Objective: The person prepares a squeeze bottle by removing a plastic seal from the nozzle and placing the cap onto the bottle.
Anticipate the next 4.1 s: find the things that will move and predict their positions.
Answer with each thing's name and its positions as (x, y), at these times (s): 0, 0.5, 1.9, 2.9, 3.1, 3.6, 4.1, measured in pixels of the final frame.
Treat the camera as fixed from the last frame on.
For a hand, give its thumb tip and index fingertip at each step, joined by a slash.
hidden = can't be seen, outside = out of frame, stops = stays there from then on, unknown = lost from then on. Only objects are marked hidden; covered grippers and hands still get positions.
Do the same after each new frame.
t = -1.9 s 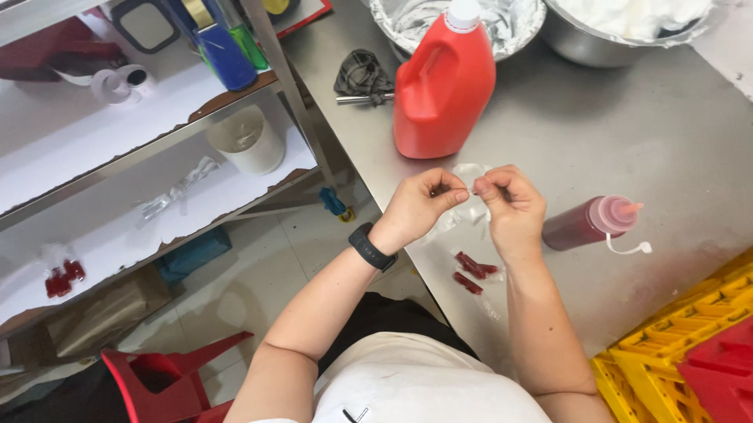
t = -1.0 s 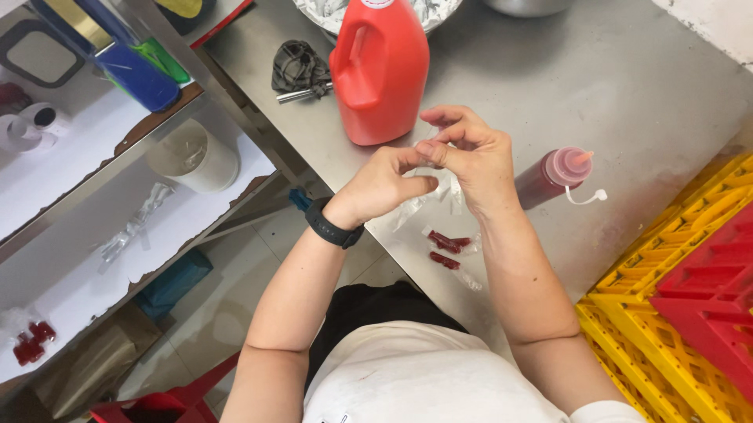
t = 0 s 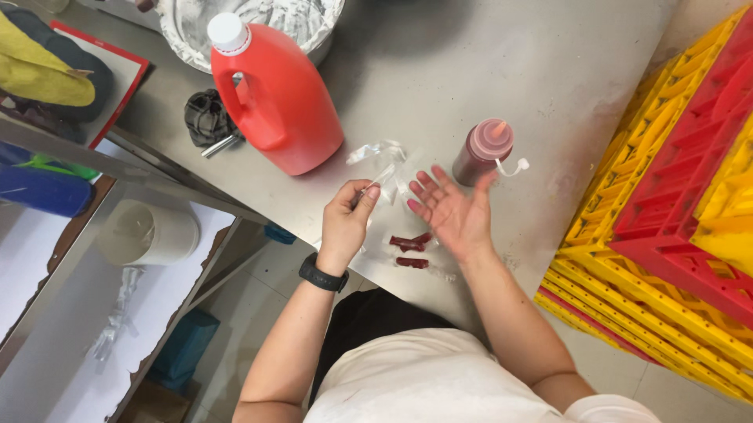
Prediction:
squeeze bottle of red sauce: (482, 152) (492, 123) (413, 104) (411, 103) (413, 101) (394, 106) (392, 108)
narrow clear plastic sleeve: (376, 184) (391, 188) (378, 207) (374, 213) stops
left hand: (376, 191)/(376, 190) (386, 198)/(388, 190) (377, 208)/(355, 155) (380, 210)/(362, 161) (374, 206)/(354, 162) stops
right hand: (486, 167)/(436, 166) (519, 120)/(480, 115) (403, 110)/(423, 72) (401, 110)/(425, 68) (400, 115)/(424, 67) (372, 129)/(403, 68) (365, 131)/(396, 75)

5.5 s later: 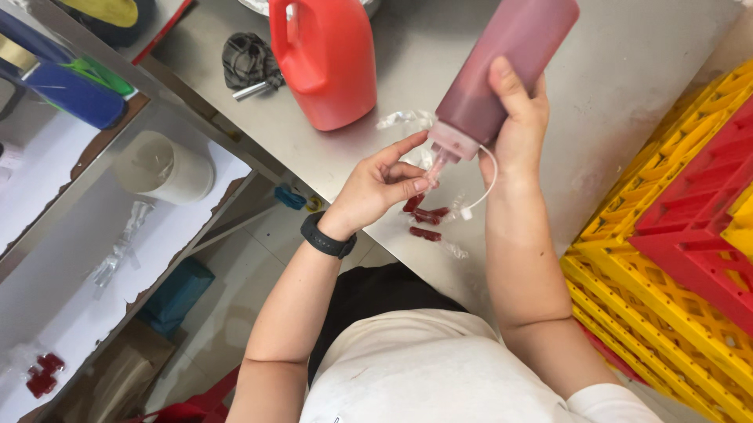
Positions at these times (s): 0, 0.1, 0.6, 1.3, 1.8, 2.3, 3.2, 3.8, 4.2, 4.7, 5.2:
squeeze bottle of red sauce: (504, 68) (517, 87) (550, 137) (541, 135) stops
narrow clear plastic sleeve: (418, 196) (418, 202) (440, 232) stops
narrow clear plastic sleeve: hidden hidden (439, 165) (428, 148) (372, 176) (344, 204) (342, 171) (322, 174) (297, 177) (295, 189) (308, 175)
left hand: (423, 185)/(424, 134) (425, 196)/(428, 144) (428, 176)/(439, 166) (434, 135)/(436, 137) (368, 109)/(382, 112) (307, 116)/(324, 99) (343, 160)/(334, 131) (318, 183)/(306, 155) (281, 182)/(267, 153) (291, 192)/(289, 193) (303, 182)/(310, 181)
right hand: (503, 66)/(508, 48) (535, 71)/(510, 66) (564, 139)/(528, 132) (464, 161)/(468, 149) (377, 220)/(375, 224) (357, 247)/(356, 252) (383, 121)/(376, 166) (337, 163)/(329, 171) (315, 179)/(313, 176) (298, 180)/(317, 183) (310, 164)/(303, 160)

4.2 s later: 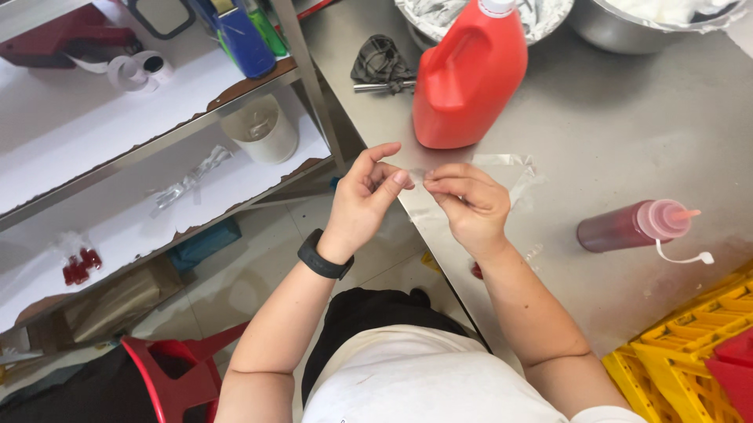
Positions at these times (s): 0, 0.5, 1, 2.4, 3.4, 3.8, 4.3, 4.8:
squeeze bottle of red sauce: (632, 224) (632, 224) (632, 224) (640, 226) (705, 186) (642, 152) (429, 127) (297, 206)
narrow clear plastic sleeve: (418, 179) (402, 187) (420, 179) (549, 206) (529, 216) (483, 246) (412, 224) (326, 265)
left hand: (404, 177)/(398, 147) (403, 188)/(397, 188) (411, 184)/(413, 184) (555, 209)/(554, 205) (559, 219)/(562, 210) (538, 218)/(533, 187) (416, 232)/(382, 184) (328, 269)/(295, 234)
right hand: (431, 186)/(433, 183) (406, 180)/(420, 189) (433, 172)/(426, 165) (670, 239)/(632, 208) (696, 194)/(737, 179) (640, 163)/(655, 131) (431, 140)/(425, 111) (295, 203)/(283, 169)

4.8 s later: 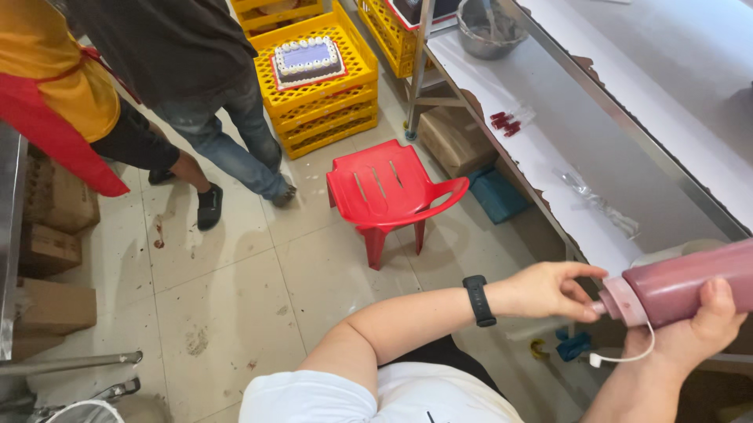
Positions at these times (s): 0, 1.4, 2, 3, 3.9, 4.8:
squeeze bottle of red sauce: (682, 286) outside outside outside outside outside
narrow clear plastic sleeve: (588, 310) (649, 367) outside outside outside hidden
left hand: (600, 319)/(606, 271) (676, 377)/(712, 356) outside outside outside outside
right hand: (711, 292)/(727, 267) outside outside outside outside outside

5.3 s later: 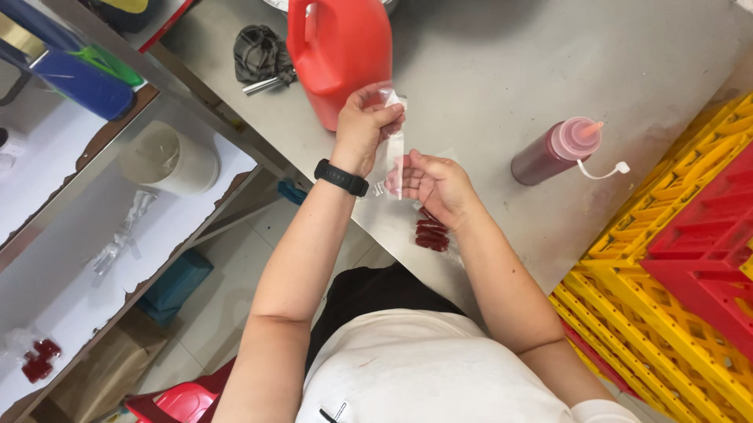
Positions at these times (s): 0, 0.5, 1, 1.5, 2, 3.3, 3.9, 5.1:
squeeze bottle of red sauce: (555, 152) (555, 152) (555, 152) (555, 152) (555, 152) (555, 152) (555, 152) (587, 81)
narrow clear plastic sleeve: (395, 147) (386, 161) (397, 141) (348, 182) (284, 216) (214, 238) (391, 170) (431, 167)
left hand: (398, 107)/(385, 86) (395, 117)/(374, 87) (385, 156)/(348, 107) (340, 187)/(339, 183) (270, 239)/(275, 237) (185, 262)/(204, 235) (363, 245)/(370, 237) (430, 178)/(430, 167)
right hand: (417, 150)/(397, 164) (376, 201)/(373, 203) (405, 134)/(400, 131) (351, 178)/(347, 166) (279, 202)/(293, 209) (203, 213)/(202, 210) (419, 99)/(423, 103) (572, 105)/(578, 69)

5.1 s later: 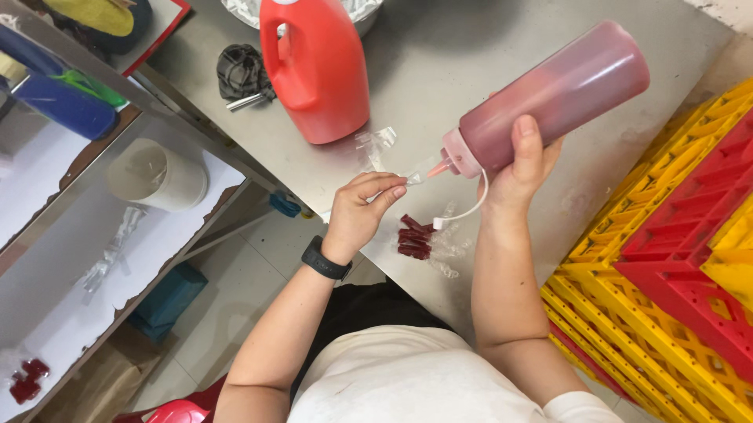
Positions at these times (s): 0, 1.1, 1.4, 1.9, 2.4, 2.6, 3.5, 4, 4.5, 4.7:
squeeze bottle of red sauce: (544, 100) (213, 186) (107, 275) outside outside outside outside outside outside (40, 345)
narrow clear plastic sleeve: (406, 181) (287, 268) (245, 359) outside outside outside outside outside (131, 413) (177, 371)
left hand: (405, 191)/(405, 181) (278, 262)/(229, 221) (199, 329)/(148, 308) outside outside outside outside outside (115, 403)/(63, 365) (162, 357)/(114, 314)
right hand: (527, 122)/(533, 90) (231, 219)/(221, 159) (126, 291)/(107, 246) outside outside outside outside outside outside (26, 365)/(39, 292)

